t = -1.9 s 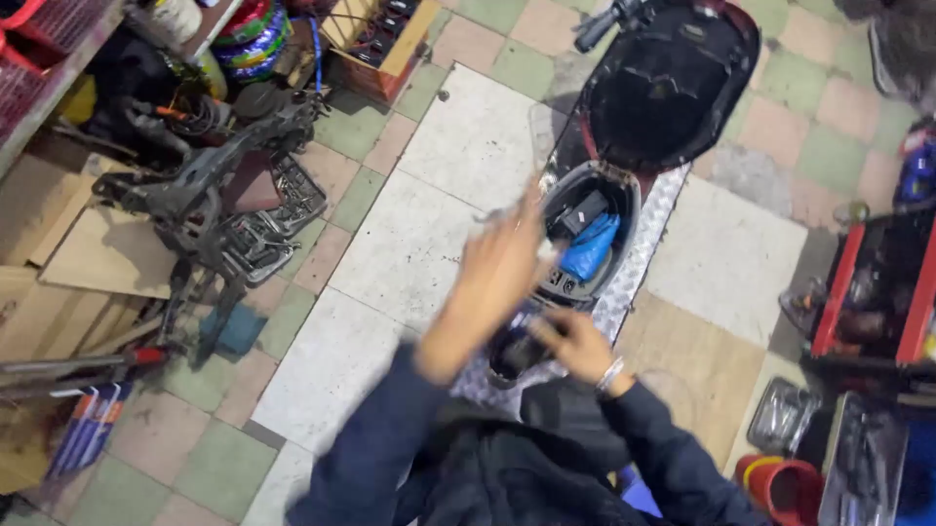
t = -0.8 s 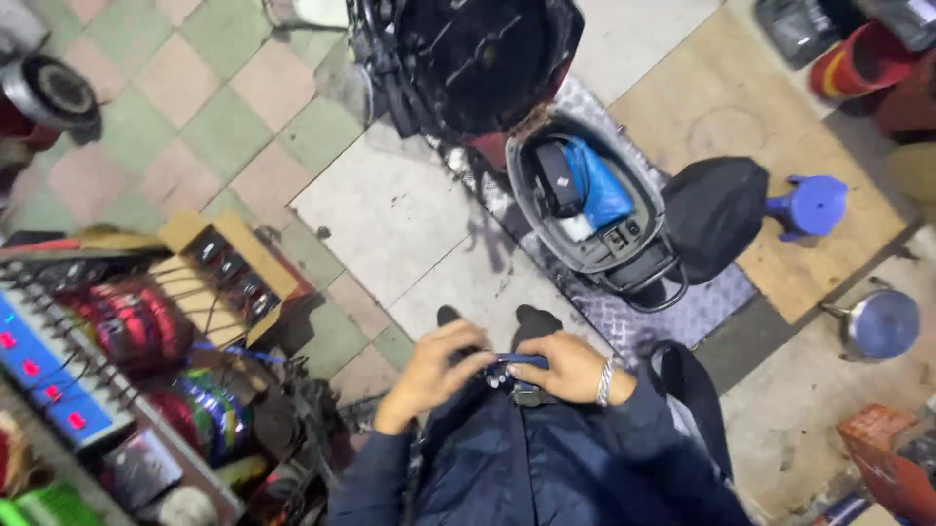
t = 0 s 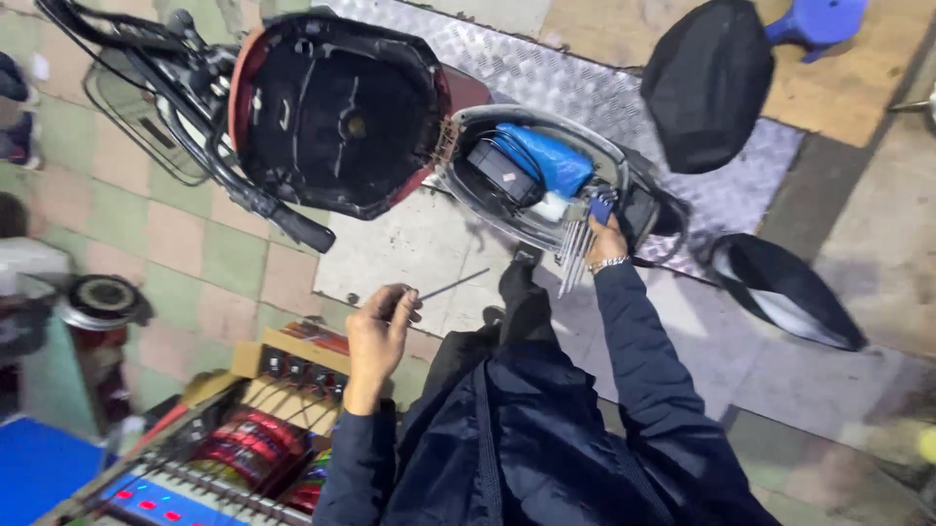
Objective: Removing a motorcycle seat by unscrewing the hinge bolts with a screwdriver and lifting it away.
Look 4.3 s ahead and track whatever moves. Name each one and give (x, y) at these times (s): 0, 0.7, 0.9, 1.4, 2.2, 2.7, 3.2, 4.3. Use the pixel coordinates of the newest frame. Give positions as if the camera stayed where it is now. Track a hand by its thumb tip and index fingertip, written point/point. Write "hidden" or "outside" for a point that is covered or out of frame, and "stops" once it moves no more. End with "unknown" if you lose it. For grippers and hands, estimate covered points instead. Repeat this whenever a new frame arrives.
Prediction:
hex key set in blue holder: (585, 234) (564, 197) stops
long silver hex key: (443, 288) (476, 277) (459, 243) (425, 189) (428, 168) stops
left hand: (414, 294)/(416, 296) (466, 234)/(477, 228) (451, 203)/(441, 172) (284, 48)/outside (298, 40)/(273, 2) stops
right hand: (589, 208)/(599, 199) (468, 274)/(459, 276) (456, 233)/(449, 237) (419, 184)/(420, 189) (422, 173)/(419, 180) (418, 172)/(411, 182) (412, 179)/(407, 181) (425, 178)/(432, 166)

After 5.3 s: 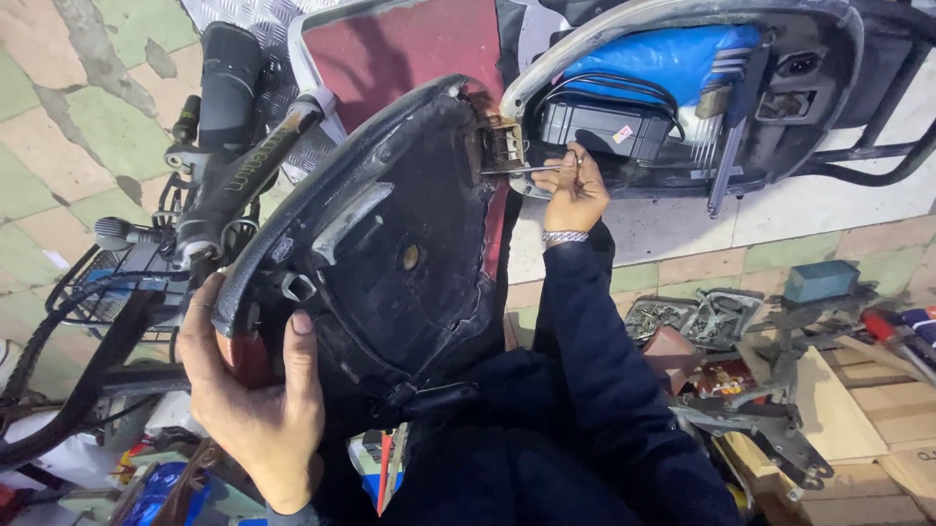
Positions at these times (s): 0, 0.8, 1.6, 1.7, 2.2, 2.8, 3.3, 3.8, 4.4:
right hand: (571, 156)/(568, 145) (577, 185)/(571, 169) (579, 150)/(572, 174) (573, 157)/(572, 172) (580, 190)/(565, 176) (570, 181)/(576, 160) (581, 186)/(566, 171) (571, 179)/(577, 160) (569, 164)/(567, 169)

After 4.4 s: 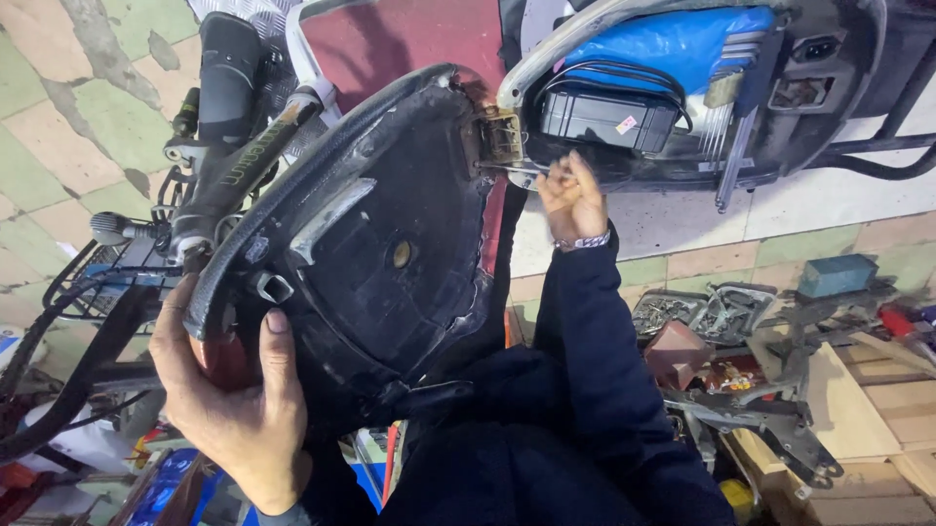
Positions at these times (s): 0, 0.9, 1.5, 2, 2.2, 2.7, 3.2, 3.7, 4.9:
black and red scooter seat: (354, 247) (354, 248) (355, 249) (357, 247) (358, 247) (353, 250) (350, 285) stops
left hand: (270, 312)/(187, 285) (273, 309)/(192, 284) (274, 309)/(191, 284) (277, 310)/(196, 285) (278, 308)/(196, 284) (270, 313)/(193, 285) (444, 424)/(418, 389) (531, 161)/(543, 179) (529, 138)/(533, 155)
right hand: (573, 156)/(571, 160) (584, 166)/(558, 157) (601, 181)/(561, 142) (592, 145)/(548, 155) (565, 160)/(549, 153) (598, 180)/(587, 148) (595, 154)/(576, 166) (569, 175)/(559, 170) (565, 166)/(562, 154)

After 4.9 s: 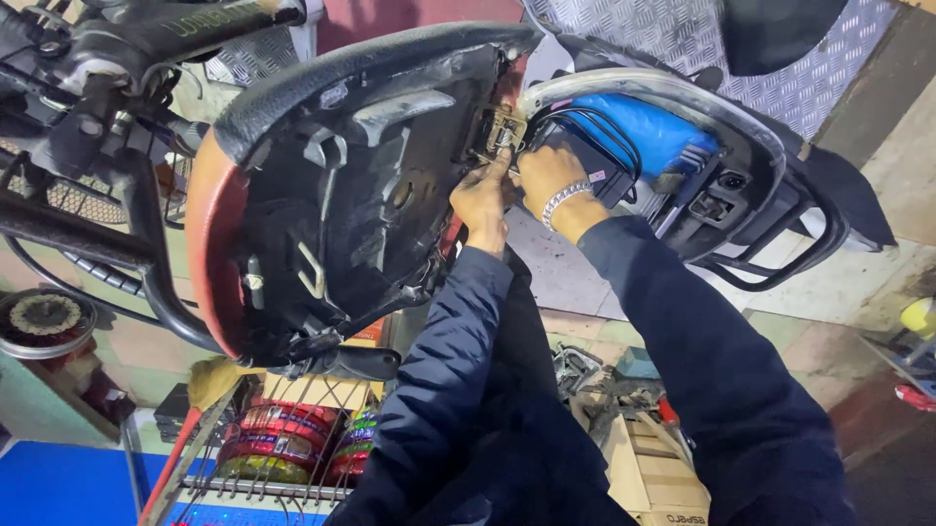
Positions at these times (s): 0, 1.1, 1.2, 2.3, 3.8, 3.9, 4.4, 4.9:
long silver hex key: (502, 167) (504, 169) (502, 169) (516, 176) (469, 183) (459, 187) (465, 155) hidden
left hand: (511, 149)/(504, 166) (510, 155)/(507, 161) (509, 152)/(507, 155) (480, 147)/(487, 157) (453, 191)/(458, 191) (451, 187)/(457, 191) (459, 159)/(458, 158) (491, 87)/(480, 105)
right hand: (527, 187)/(528, 177) (536, 195)/(540, 185) (535, 198)/(541, 187) (533, 188)/(535, 179) (497, 149)/(492, 142) (484, 143)/(474, 150) (478, 123)/(473, 135) (482, 121)/(485, 134)

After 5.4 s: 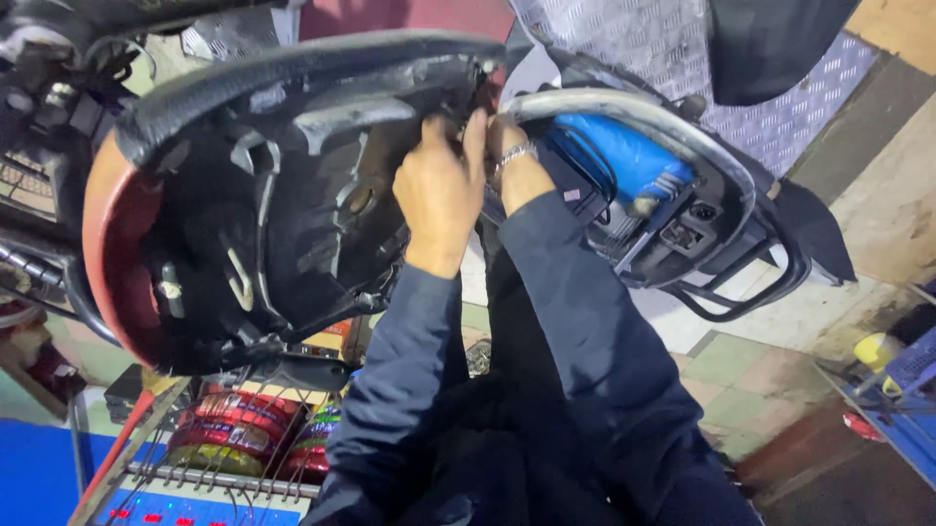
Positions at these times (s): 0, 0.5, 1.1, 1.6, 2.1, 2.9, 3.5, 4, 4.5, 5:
long silver hex key: hidden hidden (455, 182) (463, 192) (504, 179) (513, 166) (514, 162) (514, 160) (511, 166) (511, 157)
left hand: (481, 119)/(453, 138) (468, 105)/(458, 119) (443, 191)/(441, 206) (440, 211)/(456, 219) (485, 162)/(496, 179) (496, 141)/(503, 153) (493, 136)/(500, 152) (502, 135)/(509, 150) (499, 142)/(505, 157) (503, 140)/(512, 154)
right hand: (483, 140)/(482, 151) (477, 128)/(472, 143) (465, 144)/(470, 156) (482, 158)/(487, 149) (545, 181)/(543, 189) (552, 180)/(544, 197) (551, 174)/(537, 187) (549, 175)/(534, 183) (528, 199)/(531, 187) (547, 186)/(519, 189)

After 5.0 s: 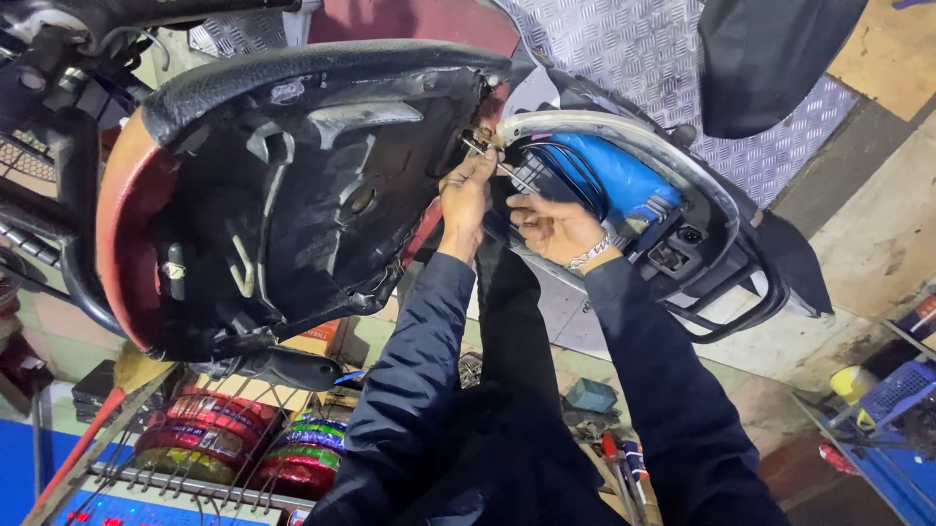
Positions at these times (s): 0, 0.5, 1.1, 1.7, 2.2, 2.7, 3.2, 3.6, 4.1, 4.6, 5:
left hand: (494, 149)/(503, 163) (494, 145)/(504, 158) (493, 142)/(504, 150) (487, 143)/(501, 153) (489, 147)/(502, 155) (491, 141)/(499, 157) (491, 139)/(497, 154) (490, 143)/(496, 155) (489, 141)/(495, 155) (486, 136)/(492, 154) (471, 169)/(478, 191)
right hand: (535, 197)/(508, 198) (532, 199)/(522, 181) (526, 201)/(515, 181) (524, 223)/(503, 200) (526, 195)/(516, 186) (531, 196)/(516, 186) (540, 195)/(529, 192) (538, 189)/(527, 195) (543, 192)/(513, 201) (526, 192)/(514, 187) (530, 179)/(510, 187)

